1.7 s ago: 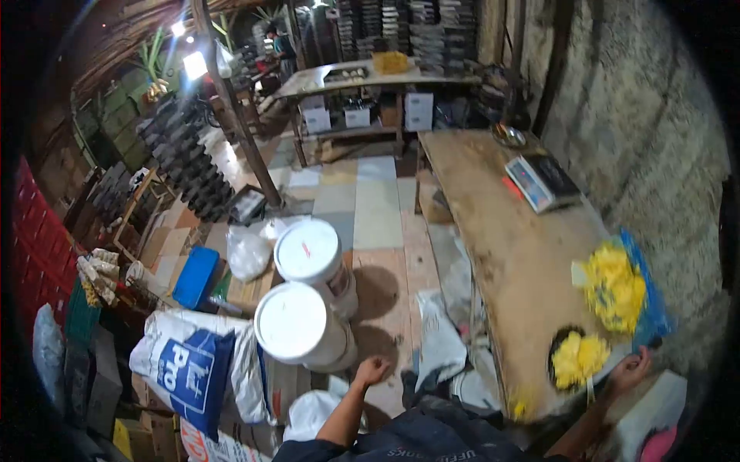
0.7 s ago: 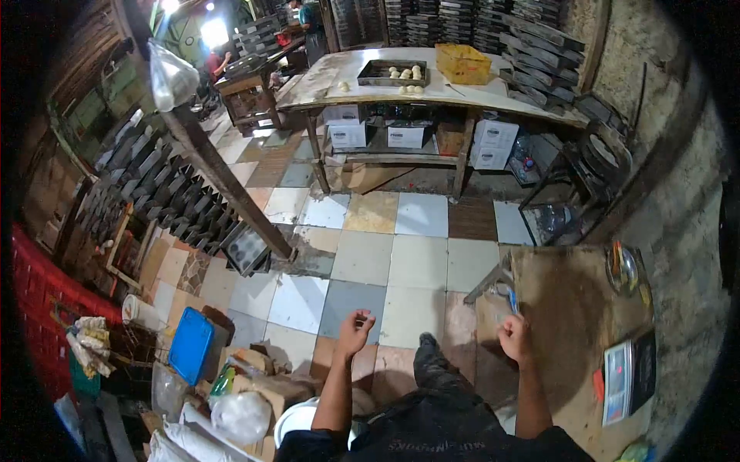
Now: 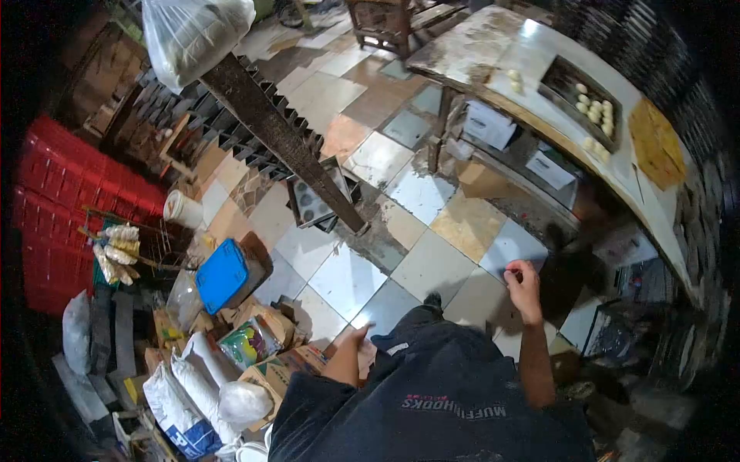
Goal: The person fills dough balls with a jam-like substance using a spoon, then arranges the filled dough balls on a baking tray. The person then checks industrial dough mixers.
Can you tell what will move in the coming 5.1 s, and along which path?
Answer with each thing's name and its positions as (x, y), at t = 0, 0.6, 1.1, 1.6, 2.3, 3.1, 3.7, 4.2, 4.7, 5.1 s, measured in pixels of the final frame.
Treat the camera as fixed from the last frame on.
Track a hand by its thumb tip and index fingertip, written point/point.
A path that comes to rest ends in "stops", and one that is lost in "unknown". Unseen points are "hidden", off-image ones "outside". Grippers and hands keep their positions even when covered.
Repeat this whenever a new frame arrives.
square metal baking tray with pale base: (317, 194) (317, 194) (317, 194) (319, 191) (346, 86) (453, 57) (464, 52) stops
lumpy dough piece: (513, 76) (513, 76) (513, 76) (513, 76) (513, 76) (513, 76) (513, 76) (592, 125) (597, 136) (594, 154)
left hand: (373, 324)/(373, 330) (391, 180)/(377, 186) (361, 198)/(366, 203) (342, 205)/(345, 208) (356, 118)/(360, 118) (440, 75)/(441, 77) (518, 71)/(510, 75) (612, 110)/(604, 78) (622, 117)/(617, 107) (620, 135)/(619, 140)
right hand: (510, 273)/(510, 270) (499, 83)/(501, 88) (543, 102)/(549, 104) (529, 86)/(528, 90) (501, 88)/(502, 91) (568, 126)/(568, 130) (625, 115)/(623, 117) (619, 111)/(613, 112) (627, 103)/(623, 100) (627, 120)/(618, 118)

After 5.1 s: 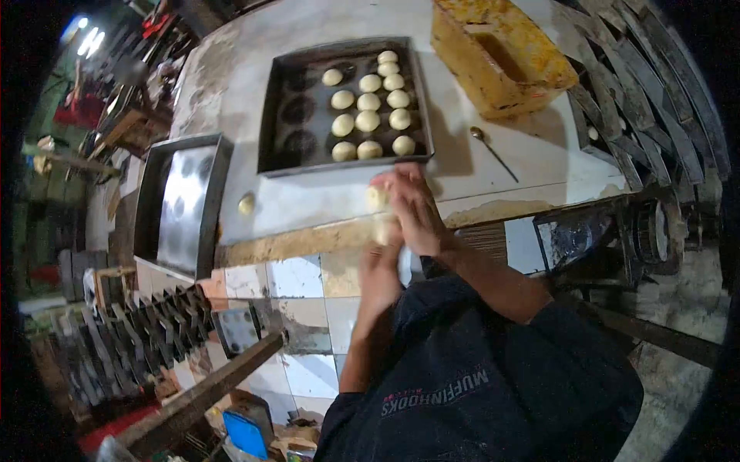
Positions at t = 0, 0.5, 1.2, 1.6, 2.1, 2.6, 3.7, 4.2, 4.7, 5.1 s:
lumpy dough piece: (385, 230) (424, 161) (397, 140) (420, 110) (461, 109) (434, 133) (367, 234) (438, 121) (428, 107) (301, 146)
metal spoon: (493, 152) (489, 139) (481, 70) (475, 37) (486, 108) (488, 144) stops
left hand: (394, 229)/(401, 224) (420, 115)/(439, 122) (405, 93)/(409, 97) (422, 69)/(422, 71) (461, 75)/(468, 82) (424, 108)/(434, 104) (355, 259)/(348, 219) (483, 109)/(436, 78) (436, 81)/(433, 79) (326, 125)/(251, 115)
right hand: (393, 191)/(378, 182) (499, 146)/(499, 144) (483, 52)/(486, 58) (488, 39)/(485, 46) (511, 124)/(498, 99) (474, 128)/(466, 125) (377, 219)/(379, 201) (472, 114)/(475, 84) (460, 86)/(459, 70) (317, 136)/(307, 107)

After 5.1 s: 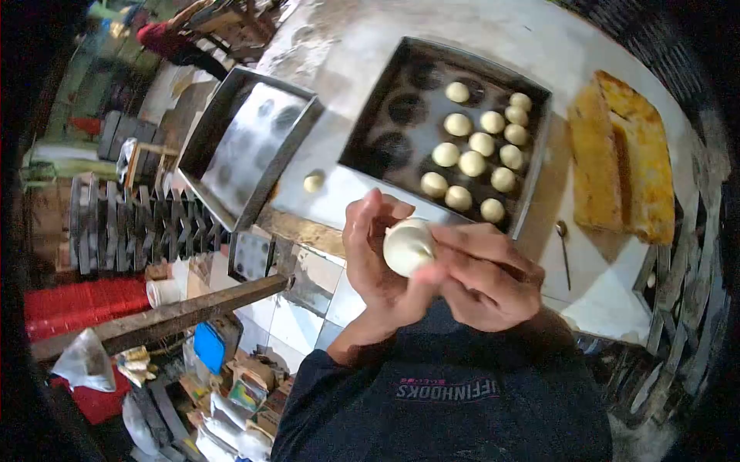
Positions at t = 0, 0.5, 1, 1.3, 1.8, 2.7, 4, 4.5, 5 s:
lumpy dough piece: (408, 247) (227, 204) (214, 154) (234, 142) (246, 145) stops
round dough ball: (445, 155) (445, 155) (445, 155) (445, 155) (445, 155) (477, 207) (518, 239) (530, 290) (515, 244)
metal spoon: (564, 252) (564, 252) (564, 252) (564, 252) (564, 252) (564, 252) (564, 252) (554, 260) (643, 159)
left hand: (449, 278)/(367, 191) (243, 189)/(240, 197) (216, 191)/(208, 178) (221, 210)/(212, 206) (220, 202)/(200, 203) (520, 240)/(506, 191) (546, 240)/(546, 222) (552, 292)/(553, 282) (551, 242)/(545, 225)
right hand: (432, 267)/(441, 247) (206, 205)/(196, 190) (200, 153)/(203, 150) (232, 155)/(226, 137) (244, 166)/(236, 145) (504, 280)/(530, 227) (575, 273)/(578, 271) (558, 273)/(561, 272) (652, 179)/(648, 168)

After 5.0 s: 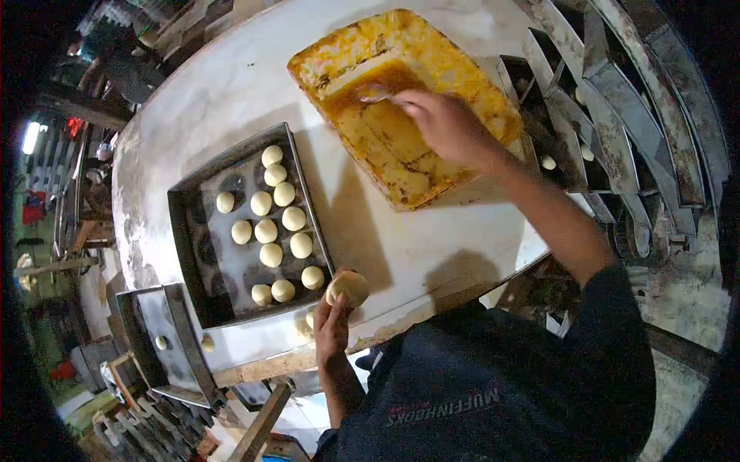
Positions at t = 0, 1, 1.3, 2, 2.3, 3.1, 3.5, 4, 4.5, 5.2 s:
round dough ball: (347, 290) (333, 216) (362, 255) (318, 399) outside (225, 426) (205, 418) (199, 407) (170, 376) (162, 385)
metal spoon: (391, 98) (382, 139) (393, 245) (400, 255) stops
left hand: (343, 295)/(340, 272) (309, 223)/(317, 193) (336, 262)/(352, 237) (336, 423)/(301, 411) outside outside/(219, 449) (195, 439)/(165, 412) (196, 409)/(189, 402) (193, 431)/(188, 431) (291, 342)/(276, 334)
right hand: (412, 112)/(402, 103) (406, 145)/(398, 149) (426, 253)/(404, 239) (327, 431)/(321, 416) outside (228, 458)/(212, 447) (198, 432)/(190, 420) (180, 422)/(175, 420) (173, 388)/(159, 384) (273, 296)/(277, 293)

